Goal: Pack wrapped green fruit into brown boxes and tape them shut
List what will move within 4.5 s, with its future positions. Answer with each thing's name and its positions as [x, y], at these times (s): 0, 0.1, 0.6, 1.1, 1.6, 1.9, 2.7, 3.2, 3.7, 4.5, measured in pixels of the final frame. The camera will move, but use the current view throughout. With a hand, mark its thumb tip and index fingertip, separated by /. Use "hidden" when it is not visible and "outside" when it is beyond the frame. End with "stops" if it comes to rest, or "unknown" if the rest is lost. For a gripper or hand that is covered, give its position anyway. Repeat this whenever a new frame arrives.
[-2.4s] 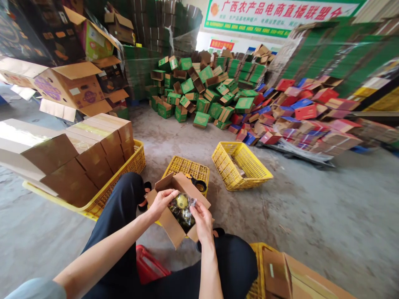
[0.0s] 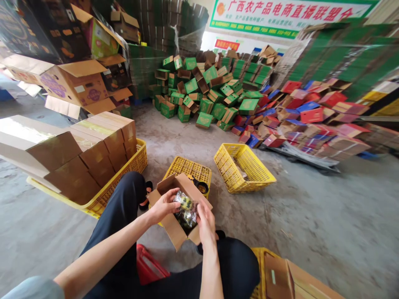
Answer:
left hand: [181, 204]/[180, 190] [182, 206]/[182, 192] [182, 201]/[184, 198] [183, 197]/[186, 198] [182, 198]/[184, 197] [181, 202]/[176, 185] [182, 200]/[185, 198] [182, 198]/[184, 194] [182, 195]/[183, 199] [182, 202]/[182, 195]
right hand: [199, 205]/[199, 198] [196, 205]/[195, 199] [195, 206]/[194, 201] [200, 207]/[198, 204] [195, 211]/[192, 213] [199, 206]/[200, 196] [197, 206]/[195, 200] [201, 205]/[198, 201] [198, 211]/[196, 210] [199, 205]/[200, 197]

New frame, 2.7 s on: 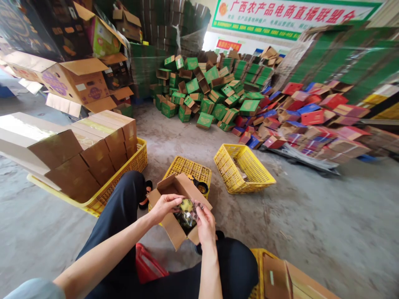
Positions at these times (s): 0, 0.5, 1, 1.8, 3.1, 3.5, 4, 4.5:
left hand: [182, 200]/[185, 198] [183, 197]/[185, 194] [182, 195]/[183, 199] [182, 201]/[182, 195] [182, 200]/[183, 201] [183, 198]/[184, 196] [183, 199]/[179, 188] [183, 206]/[180, 186]
right hand: [197, 206]/[195, 200] [201, 205]/[198, 201] [198, 211]/[196, 210] [199, 205]/[200, 197] [194, 207]/[193, 203] [199, 206]/[197, 204] [195, 209]/[196, 199] [194, 205]/[193, 200]

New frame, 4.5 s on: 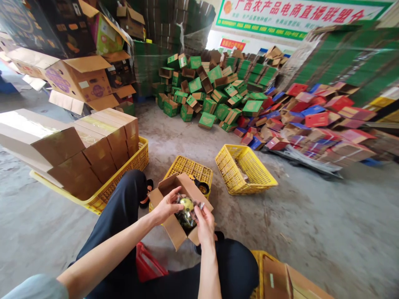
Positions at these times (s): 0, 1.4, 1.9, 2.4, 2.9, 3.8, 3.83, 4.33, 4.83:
plastic-wrapped green fruit: [186, 204] [187, 209] [184, 205] [186, 207] [186, 204] [187, 206] [187, 207] [178, 197] [170, 191]
left hand: [185, 207]/[182, 186] [185, 197]/[185, 204] [180, 192]/[184, 201] [182, 196]/[183, 197] [182, 203]/[181, 190] [183, 200]/[184, 205] [183, 200]/[184, 204] [175, 187]/[173, 195] [172, 186]/[171, 190]
right hand: [195, 206]/[194, 200] [198, 207]/[197, 208] [195, 207]/[193, 203] [195, 210]/[194, 206] [204, 205]/[200, 198] [197, 207]/[198, 200] [197, 207]/[198, 200] [202, 205]/[200, 198] [202, 203]/[199, 199]

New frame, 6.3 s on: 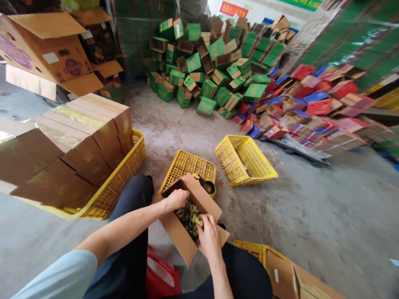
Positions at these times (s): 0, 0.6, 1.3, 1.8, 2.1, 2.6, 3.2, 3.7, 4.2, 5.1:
plastic-wrapped green fruit: [197, 220] [189, 200] [182, 196] hidden hidden hidden hidden hidden hidden hidden
plastic-wrapped green fruit: hidden hidden hidden [194, 217] [199, 214] [198, 201] [189, 196] hidden hidden hidden
right hand: [200, 223]/[197, 217] [190, 206]/[190, 194] [189, 200]/[186, 192] [196, 220]/[194, 209] [201, 218]/[199, 207] [208, 203]/[205, 197] [200, 203]/[196, 200] [187, 219]/[183, 207] [208, 204]/[207, 202] [209, 201]/[207, 199]

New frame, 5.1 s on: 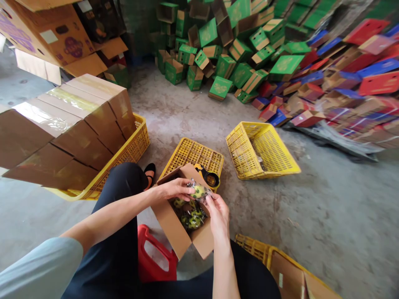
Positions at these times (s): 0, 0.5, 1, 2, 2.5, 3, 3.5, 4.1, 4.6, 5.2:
plastic-wrapped green fruit: [198, 192] [194, 193] [182, 186] hidden hidden hidden hidden hidden hidden hidden
plastic-wrapped green fruit: hidden hidden hidden [200, 194] [197, 192] [195, 195] [184, 192] hidden hidden hidden
plastic-wrapped green fruit: hidden hidden hidden hidden hidden hidden [196, 218] [193, 216] [197, 207] [195, 196]
left hand: [195, 192]/[198, 188] [196, 201]/[200, 186] [180, 196]/[184, 191] [197, 182]/[198, 192] [195, 192]/[197, 185] [193, 196]/[198, 178] [184, 183]/[191, 180] [192, 208]/[196, 203] [199, 197]/[199, 203] [197, 184]/[197, 193]
right hand: [207, 195]/[206, 193] [205, 193]/[202, 189] [193, 204]/[189, 203] [205, 198]/[203, 193] [211, 195]/[211, 186] [205, 197]/[205, 190] [205, 215]/[198, 214] [203, 214]/[195, 215] [209, 198]/[209, 194] [207, 197]/[206, 191]

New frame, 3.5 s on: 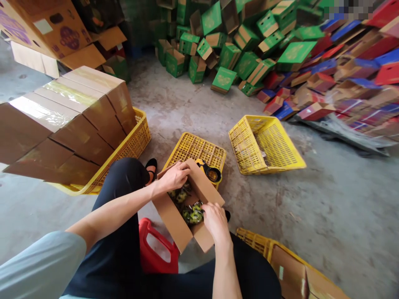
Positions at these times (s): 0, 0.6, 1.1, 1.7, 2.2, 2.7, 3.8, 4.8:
plastic-wrapped green fruit: [197, 213] [195, 210] [198, 202] [197, 191] [196, 188] [189, 182] hidden hidden
plastic-wrapped green fruit: hidden hidden hidden [197, 209] [197, 209] [197, 209] [199, 195] [203, 192]
left hand: [185, 178]/[193, 175] [193, 203]/[197, 198] [200, 193]/[201, 198] [198, 179]/[199, 189] [194, 170]/[197, 182] [190, 173]/[182, 181] [200, 200]/[201, 200] [197, 192]/[194, 185]
right hand: [206, 210]/[200, 209] [205, 209]/[196, 209] [211, 193]/[211, 189] [209, 192]/[208, 186] [206, 192]/[202, 191] [200, 197]/[196, 200] [208, 195]/[207, 188] [214, 192]/[215, 192]

